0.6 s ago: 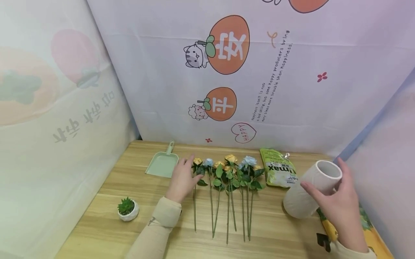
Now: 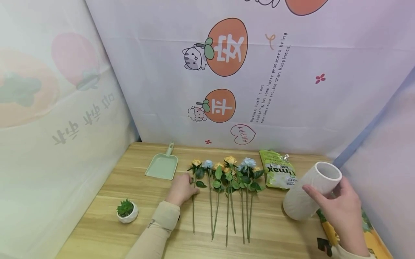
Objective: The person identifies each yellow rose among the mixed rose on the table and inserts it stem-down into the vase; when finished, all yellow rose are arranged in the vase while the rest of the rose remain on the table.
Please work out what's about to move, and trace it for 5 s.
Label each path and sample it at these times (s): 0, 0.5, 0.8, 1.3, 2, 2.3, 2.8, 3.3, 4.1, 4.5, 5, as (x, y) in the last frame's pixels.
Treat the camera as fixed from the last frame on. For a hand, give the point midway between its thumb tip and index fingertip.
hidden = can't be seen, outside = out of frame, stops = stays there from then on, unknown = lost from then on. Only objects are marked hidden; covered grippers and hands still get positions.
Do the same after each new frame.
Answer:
yellow rose: (195, 184) (194, 184) (196, 174) (222, 139) (293, 99) (336, 91) (361, 114) (343, 125) (326, 142) (321, 144) (327, 150)
left hand: (199, 187) (198, 188) (201, 176) (225, 143) (296, 109) (339, 103) (363, 124) (344, 138) (329, 158) (327, 160) (326, 164)

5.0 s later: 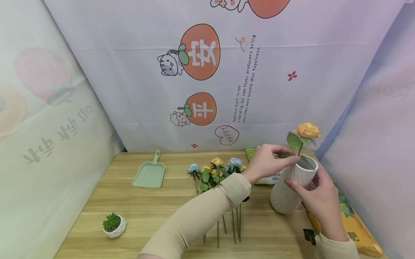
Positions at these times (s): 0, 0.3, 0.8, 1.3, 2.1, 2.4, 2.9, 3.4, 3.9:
yellow rose: (206, 178) (206, 178) (206, 178) (206, 178) (206, 178) (206, 178) (206, 178) (200, 197) (199, 195)
left hand: (302, 157) (298, 156) (276, 155) (228, 158) (206, 179) (207, 185) (212, 193) (217, 201) (216, 201)

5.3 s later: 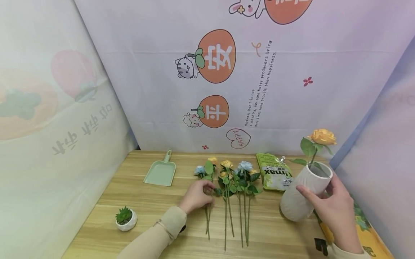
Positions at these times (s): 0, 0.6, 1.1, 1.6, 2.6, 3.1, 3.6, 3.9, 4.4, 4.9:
yellow rose: (212, 183) (214, 158) (241, 119) (288, 89) (314, 108) (311, 121) (303, 133) (305, 136) (312, 146) (311, 150)
left hand: (219, 195) (222, 169) (251, 133) (300, 110) (323, 127) (320, 139) (316, 153) (318, 158) (319, 164) (315, 168)

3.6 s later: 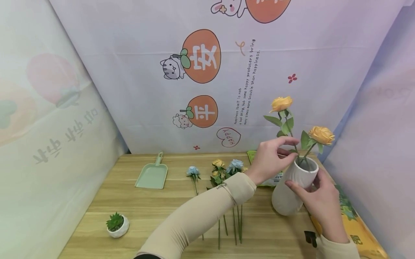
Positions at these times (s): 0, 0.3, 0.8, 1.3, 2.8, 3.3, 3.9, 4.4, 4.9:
yellow rose: (289, 129) (291, 132) (298, 142) (298, 146) stops
yellow rose: (220, 172) (220, 172) (220, 172) (220, 172) (220, 172) (220, 172) (220, 172) (220, 172) (219, 188)
left hand: (301, 148) (303, 153) (305, 159) (301, 163) (246, 166) (228, 177) (225, 188) (229, 194) (229, 197)

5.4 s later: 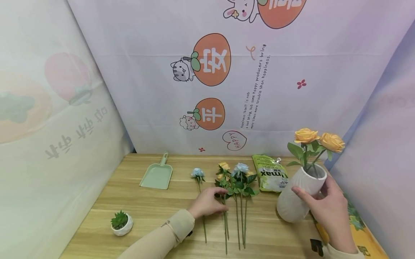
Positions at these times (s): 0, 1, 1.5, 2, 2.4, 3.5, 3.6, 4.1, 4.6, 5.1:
yellow rose: (225, 190) (225, 186) (225, 181) (228, 173) (238, 155) (300, 115) (301, 112) (305, 110) (305, 117) (300, 128)
left hand: (232, 201) (231, 198) (230, 194) (233, 185) (244, 169) (307, 134) (308, 130) (313, 126) (313, 135) (309, 150)

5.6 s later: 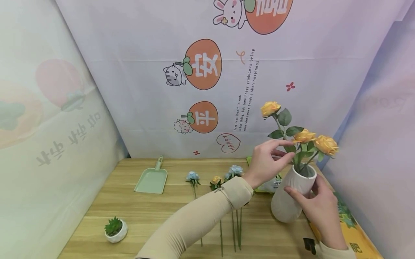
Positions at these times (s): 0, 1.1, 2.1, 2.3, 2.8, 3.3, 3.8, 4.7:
yellow rose: (283, 132) (294, 155) stops
yellow rose: (217, 186) (217, 186) (217, 186) (217, 186) (217, 186) (217, 186) (217, 186) (217, 207)
left hand: (298, 150) (295, 162) (275, 166) (261, 169) (240, 176) (229, 188) (228, 195) (229, 208)

